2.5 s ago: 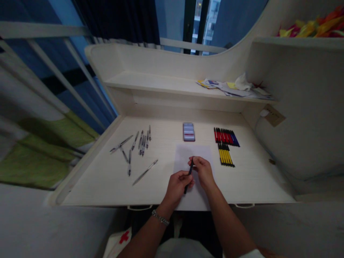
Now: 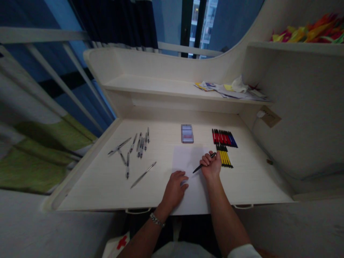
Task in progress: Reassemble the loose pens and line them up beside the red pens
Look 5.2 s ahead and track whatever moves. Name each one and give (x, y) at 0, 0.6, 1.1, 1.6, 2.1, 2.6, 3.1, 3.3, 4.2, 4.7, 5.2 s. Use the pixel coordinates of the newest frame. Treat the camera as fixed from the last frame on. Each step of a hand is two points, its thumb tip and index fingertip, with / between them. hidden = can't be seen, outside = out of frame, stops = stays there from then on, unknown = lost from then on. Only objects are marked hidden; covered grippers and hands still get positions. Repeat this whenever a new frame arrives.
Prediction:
black pen: (204, 163) (205, 163) (207, 161) (201, 149) (200, 150) (197, 151) (197, 151) (198, 150) (208, 164) (200, 167) (197, 172)
left hand: (186, 185)/(190, 179) (187, 185)/(190, 180) (187, 185)/(190, 179) (187, 172)/(188, 168) (187, 172)/(188, 167) (187, 172)/(188, 167) (187, 172)/(189, 167) (187, 173)/(188, 168) (187, 174)/(189, 169) (194, 174)/(193, 170) (189, 165)/(188, 167)
right hand: (217, 150)/(211, 154) (216, 151)/(213, 153) (218, 148)/(212, 150) (212, 144)/(200, 147) (193, 150)/(192, 151) (191, 151)/(190, 152) (191, 151)/(190, 152) (191, 150)/(191, 152) (219, 153)/(214, 160) (214, 156)/(211, 160) (203, 181)/(202, 177)

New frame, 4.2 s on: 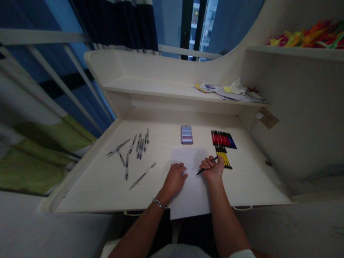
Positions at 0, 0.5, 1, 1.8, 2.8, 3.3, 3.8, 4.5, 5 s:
black pen: (207, 166) (200, 168) (196, 174) (234, 157) (229, 157) stops
clear pen with grey clip: (142, 176) (142, 176) (142, 176) (142, 176) (142, 176) (144, 173) (148, 167) (189, 174) (188, 174)
left hand: (186, 175)/(189, 170) (193, 175)/(192, 171) (188, 166)/(187, 168) (190, 176)/(190, 173) (188, 178)/(188, 175) (148, 172)/(147, 168) (151, 168)/(153, 164) (193, 178)/(197, 181) (185, 181)/(187, 182)
right hand: (219, 155)/(213, 161) (213, 158)/(211, 161) (203, 182)/(201, 178) (237, 167)/(238, 165) (232, 162)/(233, 163) (209, 171)/(207, 168) (194, 175)/(192, 174) (205, 176)/(203, 174) (203, 174)/(201, 173)

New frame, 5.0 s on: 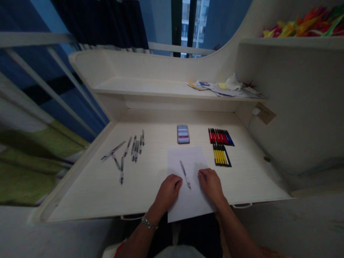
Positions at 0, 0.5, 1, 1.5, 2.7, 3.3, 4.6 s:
clear pen with grey clip: (185, 175) (185, 175) (183, 176) (184, 176) (185, 182) (184, 183) (178, 193)
clear pen front barrel: hidden hidden hidden hidden hidden (185, 168) (179, 165)
left hand: (182, 182)/(185, 183) (180, 185)/(182, 188) (184, 177)/(187, 178) (186, 175)/(187, 182) (187, 177)/(189, 176) (187, 178)/(187, 172) (181, 184)/(182, 176)
right hand: (201, 174)/(198, 172) (180, 167)/(185, 166) (184, 162)/(182, 165) (186, 158)/(183, 162) (186, 161)/(183, 163) (185, 163)/(182, 162) (180, 162)/(181, 161)

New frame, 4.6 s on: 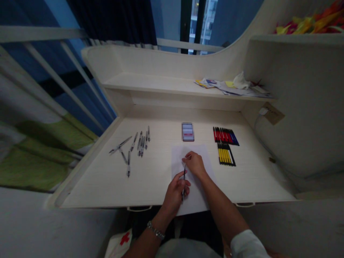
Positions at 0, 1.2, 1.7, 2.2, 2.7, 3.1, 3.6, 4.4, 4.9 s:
clear pen with grey clip: (183, 188) (184, 188) (187, 188) (188, 189) (188, 183) (187, 182) (189, 185) stops
black ink refill: (184, 173) (185, 172) (188, 169) (193, 162) stops
left hand: (186, 180)/(186, 173) (188, 179)/(188, 173) (191, 178)/(190, 172) stops
right hand: (184, 159)/(186, 158) (189, 161)/(190, 163) (188, 166)/(188, 169) (192, 160)/(192, 160) (189, 169)/(187, 174) (188, 171)/(186, 174) (189, 169)/(189, 170) (195, 162)/(194, 163) (195, 159)/(194, 159)

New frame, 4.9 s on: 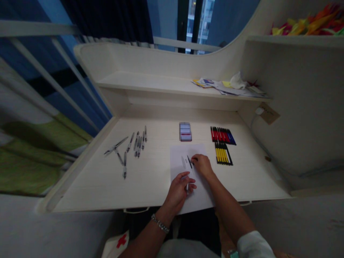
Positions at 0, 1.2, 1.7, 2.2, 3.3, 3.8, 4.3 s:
clear pen with grey clip: (188, 186) (190, 186) (188, 179) (183, 179) (176, 185) (177, 184) (184, 176)
small white pen plunger: hidden hidden (192, 182) (201, 165) (201, 167) (200, 160) (191, 170)
left hand: (190, 176)/(189, 173) (193, 177)/(192, 176) (191, 173)/(189, 172) (189, 180)/(189, 175) (181, 183)/(182, 183) (181, 183)/(183, 184) (190, 176)/(190, 171)
right hand: (193, 159)/(191, 160) (196, 160)/(194, 161) (195, 177)/(194, 176) (203, 165)/(202, 165) (207, 163)/(207, 163) (201, 158)/(202, 161) (195, 164)/(192, 165)

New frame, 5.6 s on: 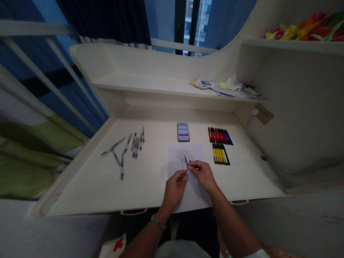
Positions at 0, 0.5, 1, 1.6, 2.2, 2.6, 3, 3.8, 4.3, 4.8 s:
black ink refill: (186, 161) (186, 161) (186, 161) (186, 161) (186, 161) (187, 160) (193, 155) (189, 160) (185, 166) (184, 166)
right hand: (189, 168)/(188, 166) (192, 161)/(192, 161) (192, 159)/(190, 158) (188, 167)/(187, 165) (190, 163)/(189, 163) (190, 162)/(190, 163) (193, 154)/(192, 153) (188, 163)/(188, 163) (188, 163)/(187, 160) (187, 160)/(186, 160)

